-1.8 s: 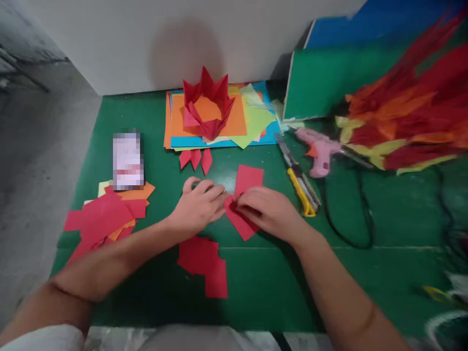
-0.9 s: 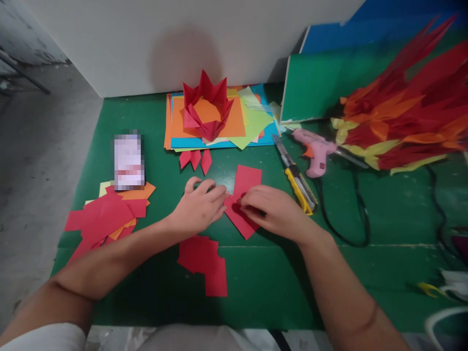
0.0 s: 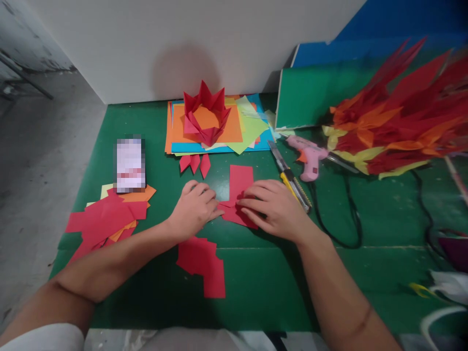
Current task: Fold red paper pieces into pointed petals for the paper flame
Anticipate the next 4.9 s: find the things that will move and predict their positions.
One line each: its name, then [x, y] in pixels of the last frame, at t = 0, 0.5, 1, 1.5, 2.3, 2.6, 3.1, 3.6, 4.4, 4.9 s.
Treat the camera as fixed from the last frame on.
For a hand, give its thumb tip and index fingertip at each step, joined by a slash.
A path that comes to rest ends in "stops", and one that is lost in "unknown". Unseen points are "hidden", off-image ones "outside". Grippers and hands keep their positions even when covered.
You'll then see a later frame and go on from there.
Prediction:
folded red paper piece: [239, 214] [238, 210] [233, 206] [229, 206] [230, 204] stops
left hand: [226, 209]/[214, 205] [228, 212]/[220, 212] [225, 206]/[223, 209] stops
right hand: [244, 207]/[236, 205] [243, 203]/[236, 200] [233, 218]/[228, 206] [233, 213]/[226, 213] [228, 206]/[232, 209] stops

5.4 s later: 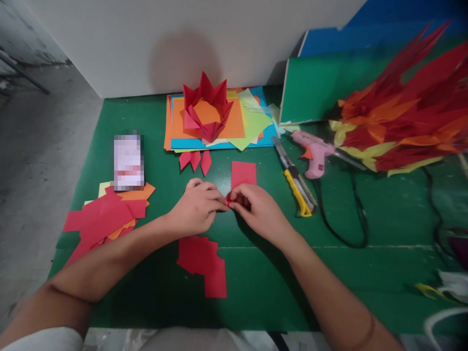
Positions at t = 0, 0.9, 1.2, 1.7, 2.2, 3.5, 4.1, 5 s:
left hand: [217, 205]/[228, 212] [213, 200]/[222, 213] [209, 197]/[221, 209] [211, 205]/[223, 213] [211, 207]/[227, 213] [215, 217]/[239, 219] [233, 244]/[242, 223] [231, 233]/[243, 223]
right hand: [231, 203]/[232, 204] [232, 210]/[226, 208] [225, 213]/[222, 214] [242, 209]/[243, 213] [261, 197]/[267, 208] [248, 190]/[244, 182] [243, 191]/[242, 193] [241, 194]/[234, 195]

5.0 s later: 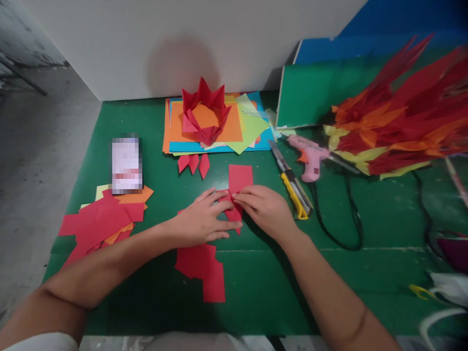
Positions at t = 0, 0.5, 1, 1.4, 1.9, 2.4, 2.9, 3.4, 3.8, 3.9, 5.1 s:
left hand: [229, 236]/[241, 226] [228, 235]/[242, 226] [229, 235]/[242, 227] [229, 235]/[241, 226] [229, 234]/[241, 226] [228, 233]/[241, 227] [229, 233]/[241, 226] [230, 226]/[240, 219] [220, 203]/[228, 199] [222, 206]/[228, 200] [219, 208]/[225, 209]
right hand: [239, 198]/[232, 198] [238, 200]/[232, 200] [238, 200]/[232, 201] [240, 202]/[231, 202] [241, 201]/[232, 199] [239, 198]/[226, 195] [253, 200]/[237, 200] [241, 203]/[229, 197] [241, 206]/[231, 204] [234, 219]/[231, 203] [247, 203]/[241, 205]

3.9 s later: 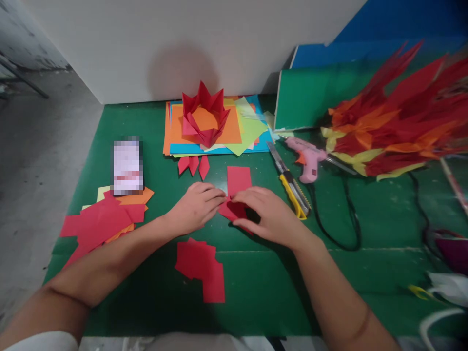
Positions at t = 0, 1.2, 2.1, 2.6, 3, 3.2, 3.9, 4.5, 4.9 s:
folded red paper piece: [233, 210] [236, 200] [233, 200] [231, 202] stops
left hand: [221, 207]/[227, 201] [218, 209]/[225, 210] stops
right hand: [233, 220]/[230, 203] [247, 204]/[240, 206] [237, 212]/[234, 214] [237, 213]/[233, 217] [233, 210]/[235, 214] stops

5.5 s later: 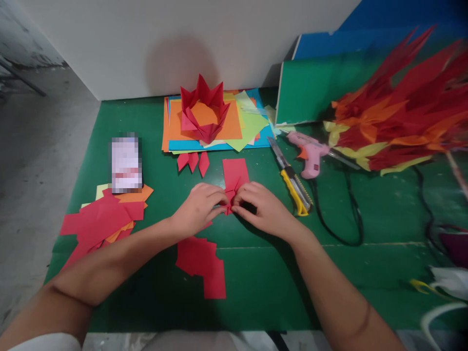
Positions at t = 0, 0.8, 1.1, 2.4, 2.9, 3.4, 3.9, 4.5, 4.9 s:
folded red paper piece: [230, 197] [230, 197] [230, 197] [229, 196] [230, 197] [230, 200] [230, 200] [232, 199] [239, 204]
left hand: [229, 207]/[227, 205] [229, 203]/[229, 210] [229, 205]/[229, 212] [227, 215]/[228, 215] [226, 219]/[225, 216] [225, 218]/[227, 212] [223, 219]/[228, 211] [233, 229]/[236, 210] [230, 219]/[233, 214]
right hand: [232, 206]/[237, 209] [232, 206]/[237, 210] [232, 206]/[237, 210] [233, 204]/[239, 208] [239, 203]/[240, 208] [242, 196]/[223, 191] [243, 195]/[224, 190] [246, 194]/[227, 186] [241, 193]/[242, 199]

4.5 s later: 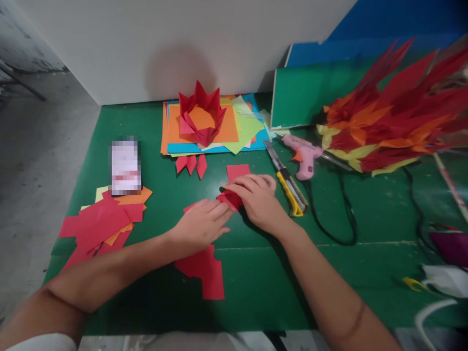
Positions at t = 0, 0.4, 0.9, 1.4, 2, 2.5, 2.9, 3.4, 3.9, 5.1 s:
folded red paper piece: [230, 201] [236, 205] stops
left hand: [230, 230]/[234, 211] [227, 220]/[231, 215] [227, 222]/[230, 214] [226, 220]/[227, 212] [224, 216]/[227, 211] stops
right hand: [243, 195]/[224, 187] [238, 195]/[239, 201] [231, 195]/[233, 201] [235, 197]/[231, 200] [238, 198]/[234, 199] [238, 202]/[235, 205] [241, 203]/[234, 206] stops

